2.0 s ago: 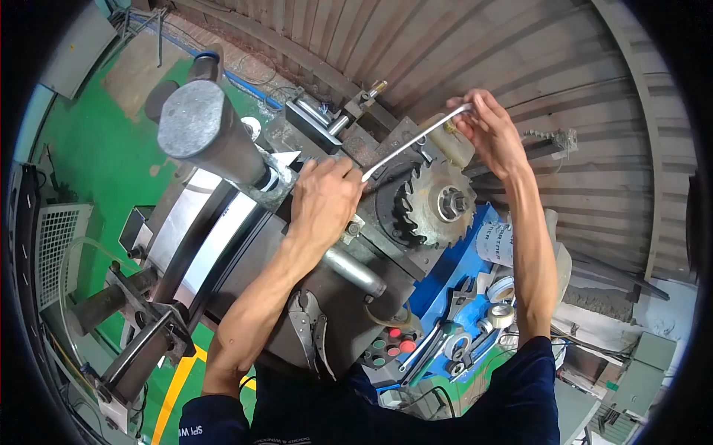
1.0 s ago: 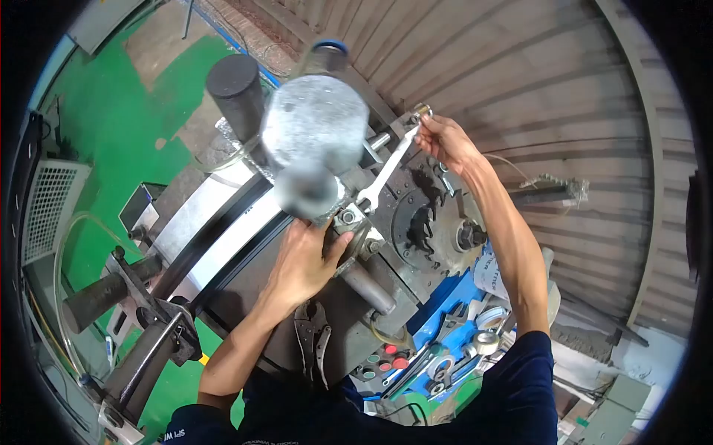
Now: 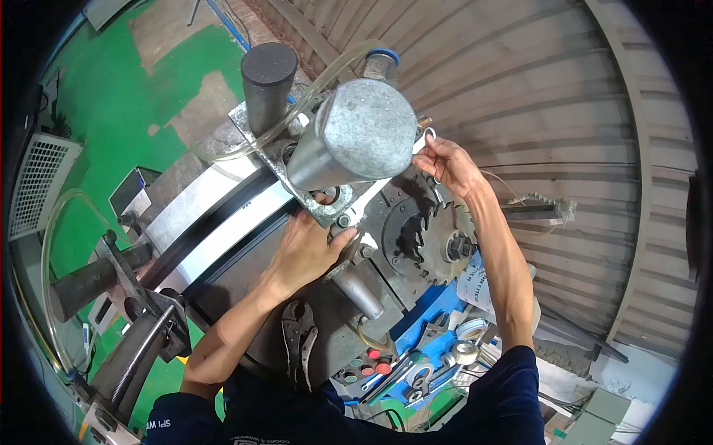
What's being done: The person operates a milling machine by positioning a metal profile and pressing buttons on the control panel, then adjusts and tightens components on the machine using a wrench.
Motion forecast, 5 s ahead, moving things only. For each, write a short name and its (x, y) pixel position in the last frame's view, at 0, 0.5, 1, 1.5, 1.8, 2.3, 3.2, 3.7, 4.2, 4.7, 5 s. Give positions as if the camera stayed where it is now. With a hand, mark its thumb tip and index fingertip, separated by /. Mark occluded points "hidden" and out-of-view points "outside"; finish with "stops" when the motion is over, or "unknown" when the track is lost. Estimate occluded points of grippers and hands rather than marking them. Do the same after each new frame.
silver combination wrench: (381, 185) (370, 184) (391, 192) (396, 210) (399, 213) (398, 219) (405, 201) (377, 174) stops
left hand: (352, 231)/(345, 199) (350, 227)/(348, 198) (349, 226)/(349, 200) (349, 225)/(350, 201) (347, 225)/(349, 202) (342, 224)/(346, 203) (352, 229)/(360, 206) (346, 228)/(349, 196) (349, 229)/(350, 199) stops
right hand: (431, 134)/(420, 142) (417, 132)/(409, 136) (441, 170)/(438, 176) (454, 200)/(450, 191) (451, 212)/(451, 201) (454, 223)/(453, 213) (452, 183)/(451, 177) (421, 128)/(415, 127) (421, 128)/(415, 126) (426, 143)/(418, 133) (425, 152)/(415, 138)

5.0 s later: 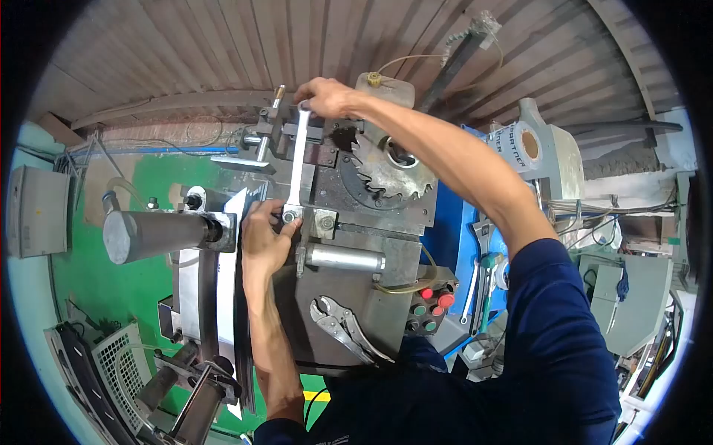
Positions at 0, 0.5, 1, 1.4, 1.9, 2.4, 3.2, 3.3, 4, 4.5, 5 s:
silver combination wrench: (299, 158) (307, 165) (320, 165) (322, 167) (312, 152) (292, 156) (320, 165) (319, 170) (321, 178) (323, 157) (314, 164)
right hand: (308, 109)/(296, 106) (316, 120)/(319, 107) (339, 121)/(347, 118) (347, 124)/(354, 123) (320, 94)/(315, 98) (285, 108)/(280, 106) (334, 120)/(330, 128) (334, 126)/(336, 129) (347, 150)/(348, 142) (350, 137)/(342, 132) (336, 141)/(319, 137)

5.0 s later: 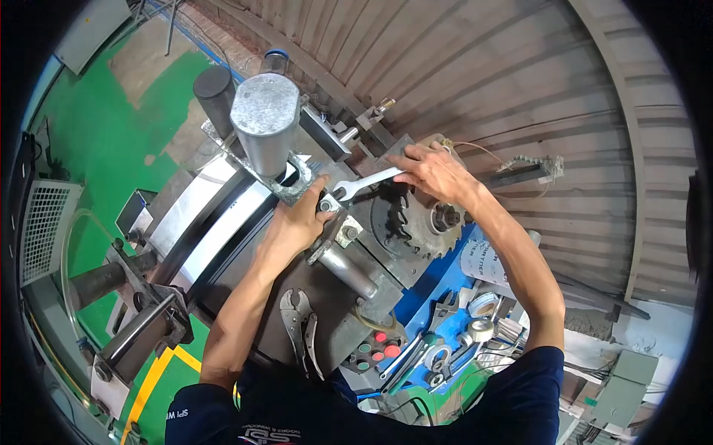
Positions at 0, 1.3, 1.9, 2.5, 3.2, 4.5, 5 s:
silver combination wrench: (373, 179) (352, 162) (343, 158) (358, 171) (514, 140) (386, 264) (337, 325)
steel hex bolt: (325, 205) (325, 205) hidden hidden (331, 226) hidden hidden
left hand: (330, 216)/(322, 180) (332, 215)/(321, 193) (336, 207)/(334, 183) (335, 209)/(335, 189) (309, 285)/(315, 251) (310, 266)/(347, 238) (304, 265)/(343, 235)
right hand: (405, 176)/(393, 162) (379, 124)/(378, 120) (374, 127)/(374, 124) (387, 136)/(393, 135) (583, 163)/(566, 168) (402, 299)/(405, 293) (350, 357)/(357, 350)

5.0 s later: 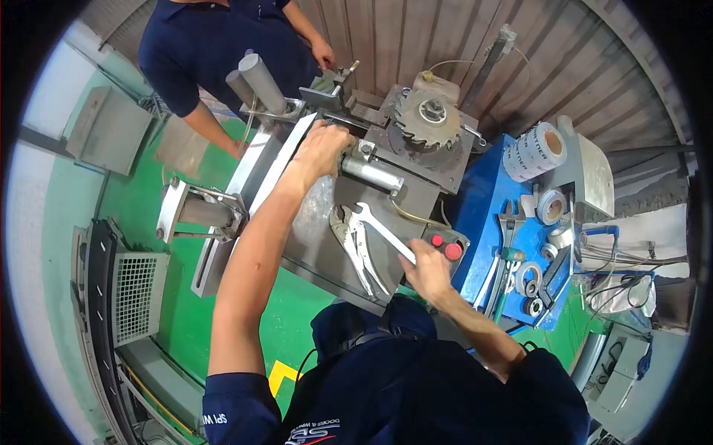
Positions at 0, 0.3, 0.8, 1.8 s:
right hand: (404, 257)/(409, 249) (390, 195)/(390, 185) (361, 155)/(369, 142) (362, 154)/(372, 144)

